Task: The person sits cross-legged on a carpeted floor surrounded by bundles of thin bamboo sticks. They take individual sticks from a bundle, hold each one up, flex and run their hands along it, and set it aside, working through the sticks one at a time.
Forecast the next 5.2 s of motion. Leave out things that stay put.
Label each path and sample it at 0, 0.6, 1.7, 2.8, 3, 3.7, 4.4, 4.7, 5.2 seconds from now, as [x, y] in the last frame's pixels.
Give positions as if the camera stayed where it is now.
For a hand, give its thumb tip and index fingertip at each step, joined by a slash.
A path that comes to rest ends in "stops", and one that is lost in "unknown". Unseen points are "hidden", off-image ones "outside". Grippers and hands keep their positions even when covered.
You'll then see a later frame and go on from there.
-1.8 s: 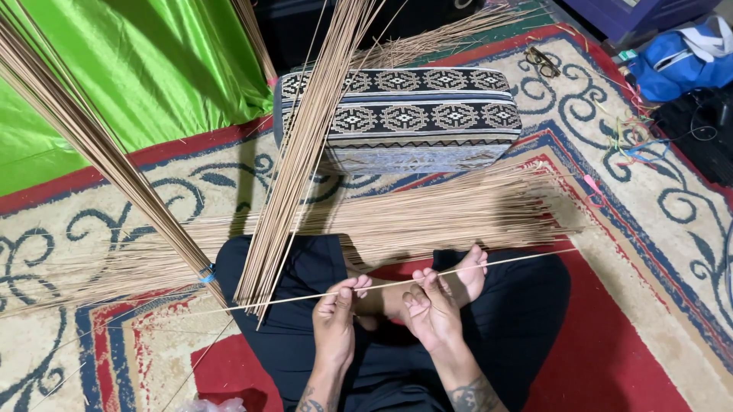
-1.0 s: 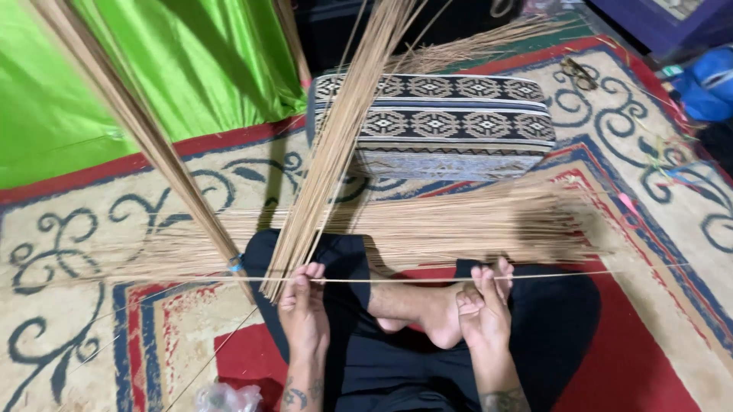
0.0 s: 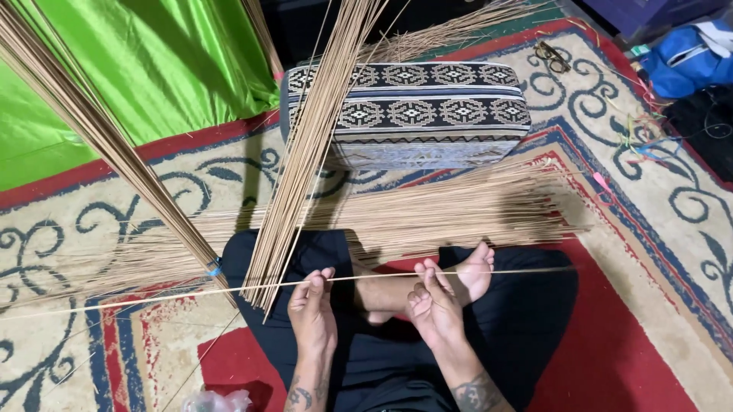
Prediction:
thin bamboo stick: [295, 284] [310, 283] [307, 275] [446, 283] [463, 275] [419, 163] [306, 151] hidden hidden
left hand: [317, 281]/[320, 273] [350, 281]/[355, 265] [280, 276]/[287, 268] [254, 287]/[245, 281] [275, 290]/[275, 283] [382, 321]/[384, 314] [300, 241]/[292, 230] [315, 231]/[286, 209] [367, 235]/[371, 225]
right hand: [430, 275]/[427, 262] [415, 278]/[402, 267] [485, 263]/[477, 251] [555, 269]/[551, 259] [533, 263]/[525, 252] [399, 230]/[392, 221] [392, 247]/[390, 243] [388, 250]/[385, 244] [392, 244]/[390, 237]

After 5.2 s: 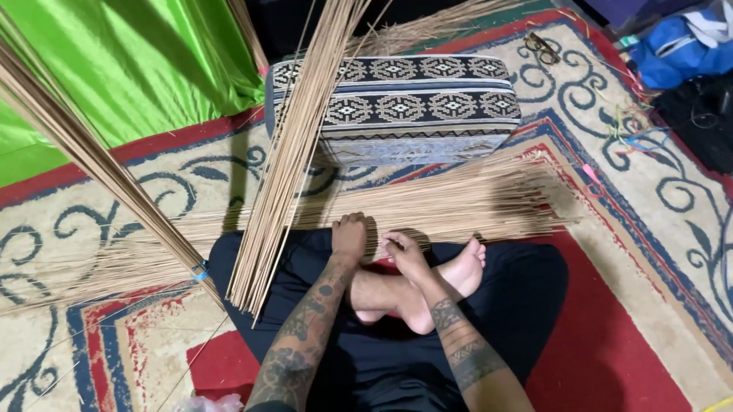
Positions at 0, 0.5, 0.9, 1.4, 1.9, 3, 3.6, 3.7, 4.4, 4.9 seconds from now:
thin bamboo stick: hidden hidden hidden [394, 221] [565, 271] [379, 139] [477, 176] [545, 169] [503, 145] [539, 145]
left hand: [361, 232]/[365, 223] [355, 232]/[358, 225] [376, 224]/[376, 222] [357, 215]/[357, 210] [368, 220]/[366, 210] [389, 249]/[391, 242] [388, 250]/[388, 244] [378, 240]/[379, 236] [392, 252]/[396, 245] [388, 250]/[389, 244]
right hand: [385, 243]/[383, 235] [383, 248]/[378, 239] [401, 228]/[401, 206] [451, 262]/[438, 257] [621, 280]/[634, 276] [396, 235]/[391, 226] [422, 220]/[423, 216] [422, 220]/[422, 216] [418, 223]/[418, 212] [425, 220]/[426, 211]

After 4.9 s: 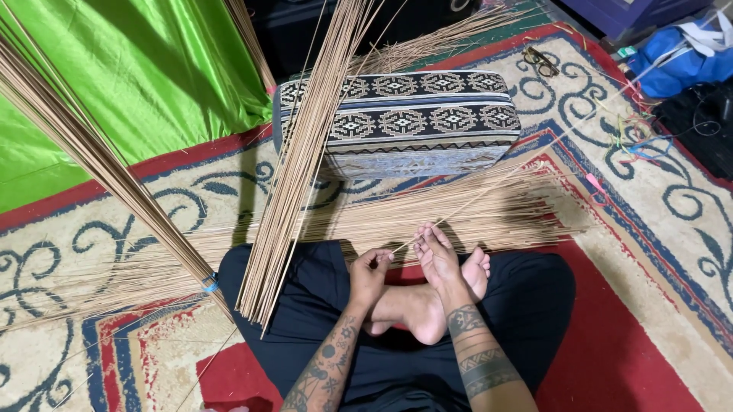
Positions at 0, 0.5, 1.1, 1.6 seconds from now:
thin bamboo stick: [536, 153] [465, 166] [429, 134] [433, 133]
left hand: [392, 260]/[393, 254] [401, 267]/[403, 262] [412, 288]/[414, 278] [407, 285]/[410, 277]
right hand: [428, 230]/[428, 221] [418, 232]/[418, 229] [414, 237]/[414, 236] [415, 246]/[406, 232]

